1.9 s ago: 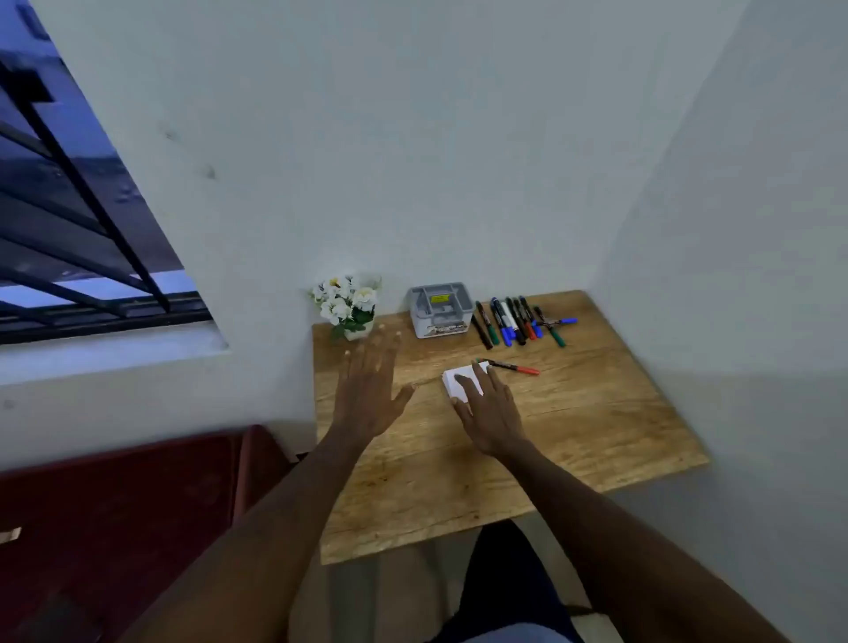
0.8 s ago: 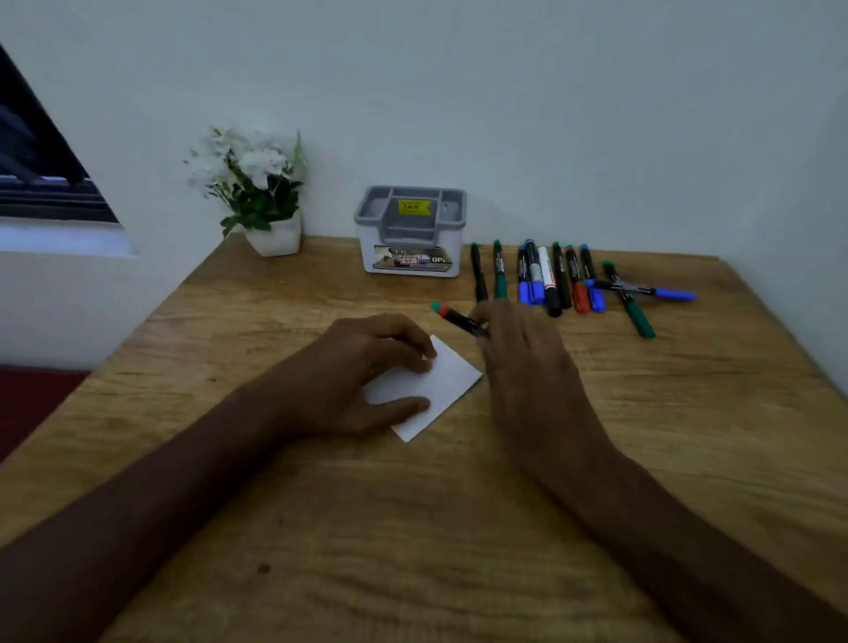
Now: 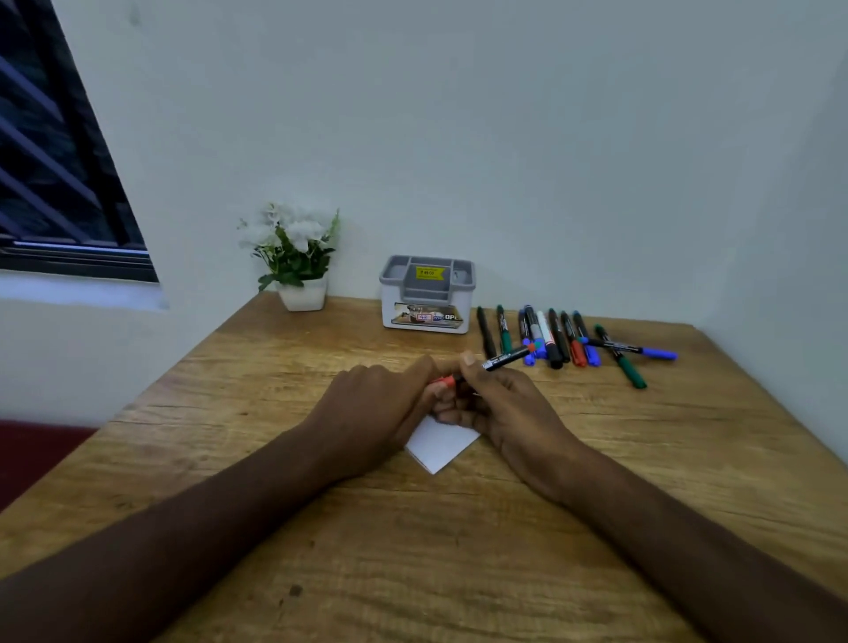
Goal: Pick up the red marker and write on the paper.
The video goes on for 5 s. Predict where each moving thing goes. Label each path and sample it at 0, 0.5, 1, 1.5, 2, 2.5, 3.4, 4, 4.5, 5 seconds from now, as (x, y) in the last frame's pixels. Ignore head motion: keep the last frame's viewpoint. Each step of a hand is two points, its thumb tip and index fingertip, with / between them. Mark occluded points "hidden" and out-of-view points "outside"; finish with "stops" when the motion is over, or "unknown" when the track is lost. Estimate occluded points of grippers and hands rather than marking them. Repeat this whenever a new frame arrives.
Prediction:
red marker with black barrel: (493, 363) (478, 363) (497, 355) (488, 370) (470, 383) (466, 386) (473, 383) (477, 381) (479, 379) (485, 374)
red marker cap: (445, 383) (441, 369) (396, 358) (396, 361) (390, 359) stops
left hand: (443, 389)/(432, 379) (433, 375)/(423, 380) (420, 424)/(421, 378) (417, 425)/(421, 376) (411, 424)/(415, 377) (407, 425)/(414, 376) (410, 430)/(413, 383) (408, 429)/(413, 374) (409, 429)/(414, 376) (410, 430)/(410, 384)
right hand: (464, 355)/(435, 386) (480, 343)/(438, 338) (505, 334)/(454, 352) (448, 400)/(442, 395) (431, 412)/(429, 405) (420, 412)/(425, 413) (431, 410)/(431, 408) (434, 406)/(435, 405) (438, 403)/(438, 403) (442, 399)/(443, 397)

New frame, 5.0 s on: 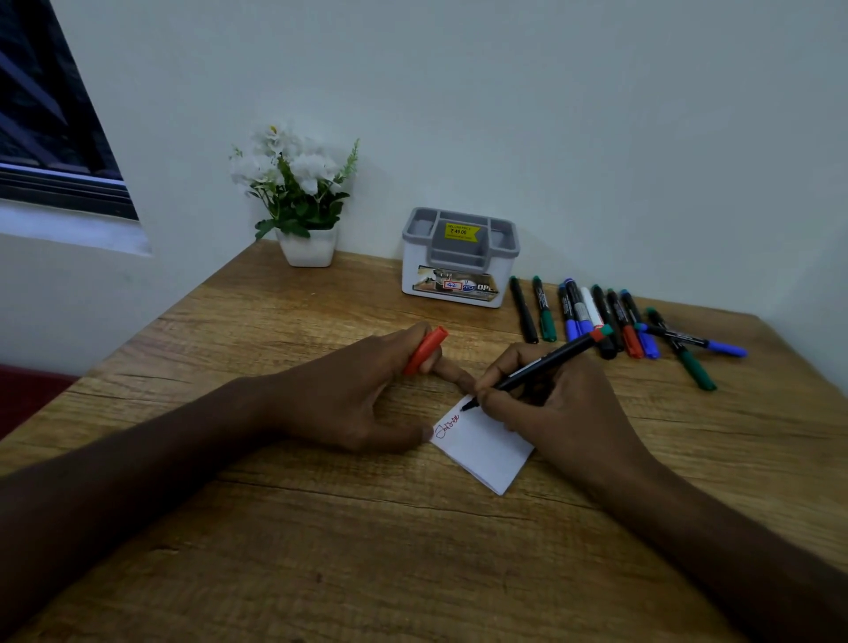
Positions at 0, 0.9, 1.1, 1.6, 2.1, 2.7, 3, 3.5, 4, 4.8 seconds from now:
red marker with black barrel: (537, 369) (532, 363) (527, 364) (529, 362) (535, 357) (540, 354) (555, 348) (553, 347) (521, 347) (513, 337)
red marker cap: (425, 350) (426, 347) (425, 347) (424, 345) (424, 346) (424, 346) (430, 355) (442, 360) (457, 362) hidden
left hand: (438, 430)/(440, 372) (438, 434)/(443, 358) (435, 433)/(439, 361) (438, 434)/(441, 358) (438, 431)/(441, 354) (437, 429)/(442, 345) (454, 382)/(450, 366) (448, 366)/(449, 381) (458, 371)/(456, 379) (467, 341)/(473, 355)
right hand: (479, 394)/(482, 392) (479, 381)/(480, 398) (474, 383)/(476, 398) (477, 382)/(475, 395) (479, 375)/(480, 389) (486, 375)/(481, 390) (521, 346)/(502, 351) (525, 345)/(511, 352) (493, 363)/(479, 365) (475, 365)/(473, 356)

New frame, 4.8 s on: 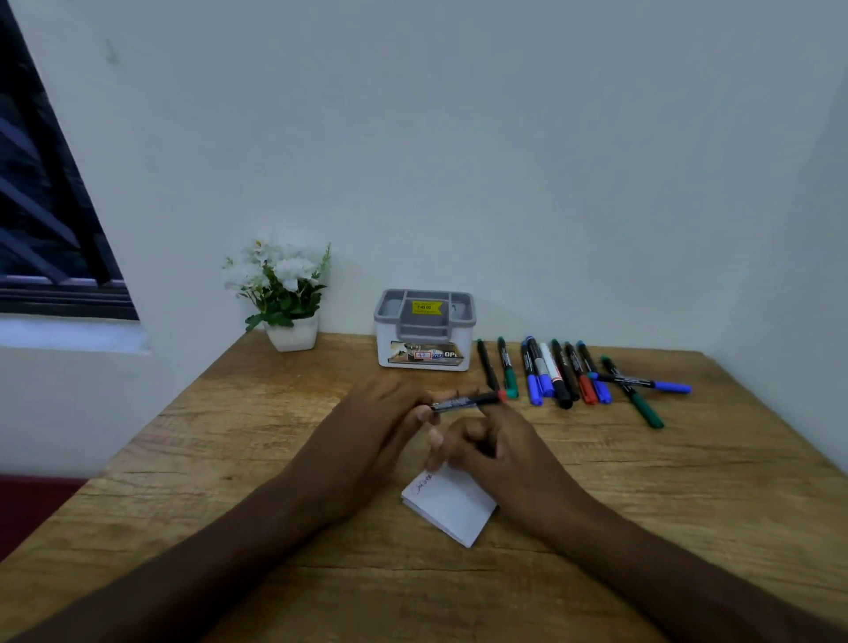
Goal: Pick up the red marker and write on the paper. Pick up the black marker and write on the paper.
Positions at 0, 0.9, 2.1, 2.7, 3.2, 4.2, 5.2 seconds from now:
red marker with black barrel: (464, 402) (396, 269) (402, 284) stops
black marker: (488, 366) (488, 366) (506, 419) (486, 406) (475, 408) (504, 404) (510, 402)
folded white paper: (453, 500) (453, 500) (473, 484) (459, 492) stops
black marker cap: (493, 382) (493, 382) hidden hidden hidden (395, 462) (395, 456)
left hand: (428, 409)/(437, 419) (399, 286)/(384, 293) (456, 485)/(469, 417) (462, 439)/(469, 448) (442, 431)/(453, 401) (450, 496)/(442, 454) (449, 493)/(440, 453)
right hand: (433, 430)/(436, 420) (431, 455)/(429, 447) (501, 413)/(519, 395) (485, 395)/(480, 401) (449, 418)/(424, 414) (465, 440)/(461, 436) (469, 433)/(465, 432)

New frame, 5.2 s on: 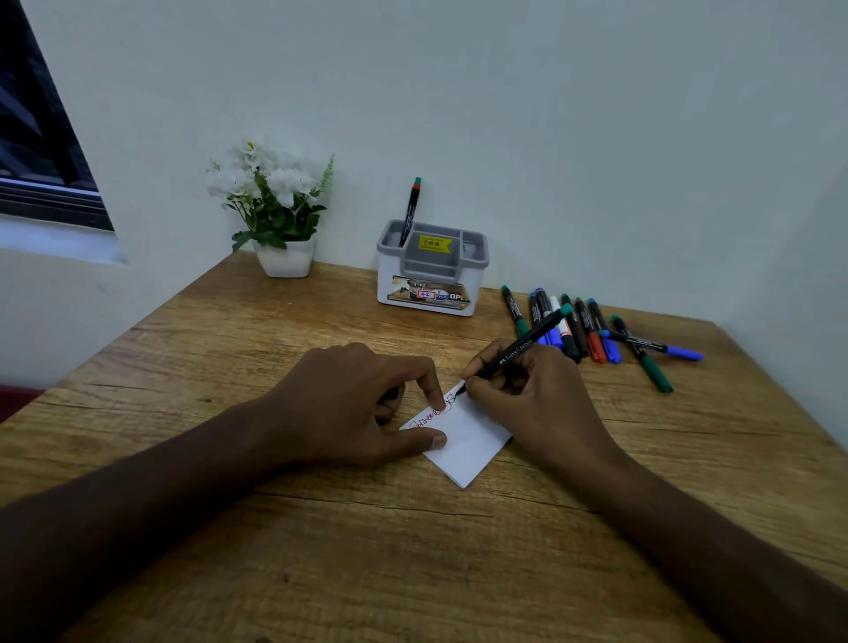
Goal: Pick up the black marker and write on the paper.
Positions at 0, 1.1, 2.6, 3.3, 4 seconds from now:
black marker: (514, 351) (522, 347) (541, 335) (483, 375) (460, 392)
black marker cap: (387, 396) (388, 395) (388, 394) (393, 387) (412, 393)
left hand: (446, 437)/(438, 395) (447, 438)/(438, 397) (446, 436)/(434, 401) (449, 440)/(444, 322) (447, 422)/(456, 327)
right hand: (471, 379)/(466, 377) (479, 371)/(475, 369) (497, 358)/(495, 351) (467, 375)/(463, 369) (428, 398)/(426, 387)

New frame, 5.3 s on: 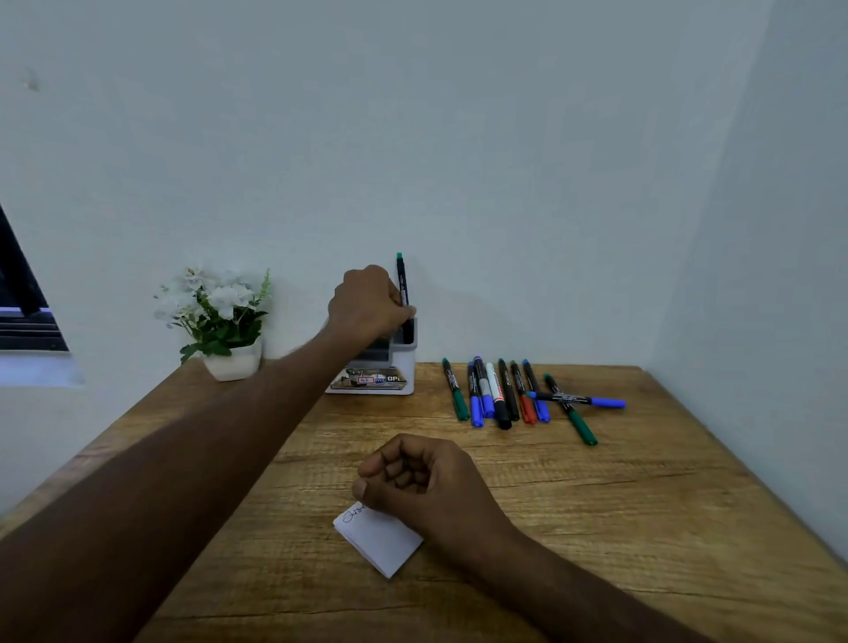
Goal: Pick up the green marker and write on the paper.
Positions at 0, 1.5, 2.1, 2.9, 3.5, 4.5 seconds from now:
black marker: (403, 292) (412, 311) stops
green marker with black barrel: (454, 388) (411, 420) (388, 428) (440, 423) (416, 468) (414, 465)
green marker cap: (460, 407) hidden hidden (312, 487) stops
left hand: (413, 310)/(395, 309) (383, 428)/(383, 410) (358, 447)/(365, 463) (357, 526)/(379, 467) (346, 516)/(377, 469) (348, 526)/(374, 477)
right hand: (358, 483)/(365, 472) (364, 485)/(361, 488) (365, 458)/(361, 402) (430, 402)/(388, 392) (373, 504)/(368, 506) (369, 501)/(369, 507)

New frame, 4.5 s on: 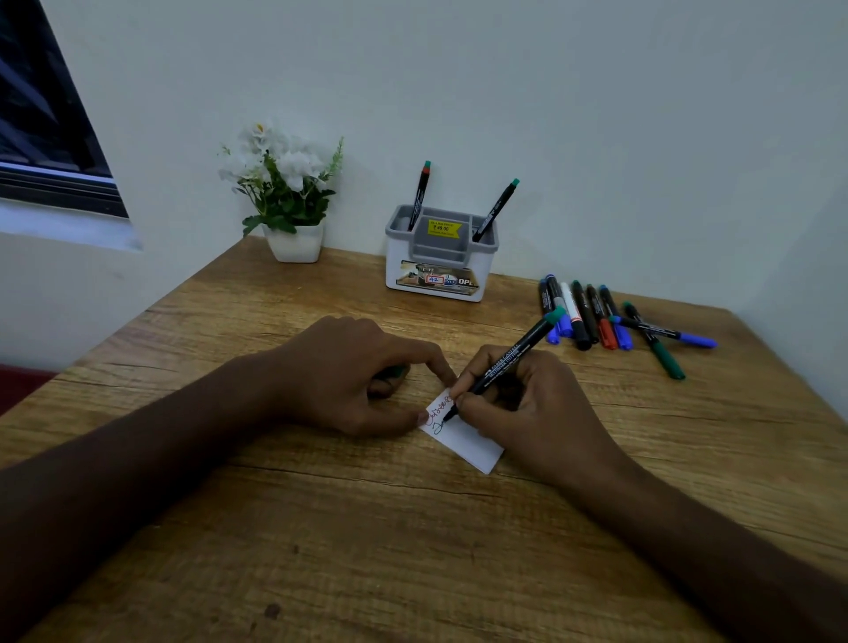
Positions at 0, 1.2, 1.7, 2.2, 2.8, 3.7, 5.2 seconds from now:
green marker with black barrel: (505, 365) (514, 359) (518, 353) (523, 349) (529, 343) (481, 362) (410, 171)
green marker cap: (391, 373) (390, 373) (390, 373) (391, 372) (394, 372) (394, 366) (409, 217)
left hand: (428, 414)/(454, 373) (429, 414)/(460, 372) (428, 415)/(458, 371) (429, 412)/(461, 371) (430, 414)/(461, 373) (437, 411)/(469, 303) (416, 189)/(398, 180)
right hand: (457, 393)/(455, 398) (467, 388)/(466, 390) (472, 385)/(470, 382) (479, 380)/(475, 376) (484, 374)/(482, 375) (468, 369)/(470, 357) (453, 380)/(461, 368)

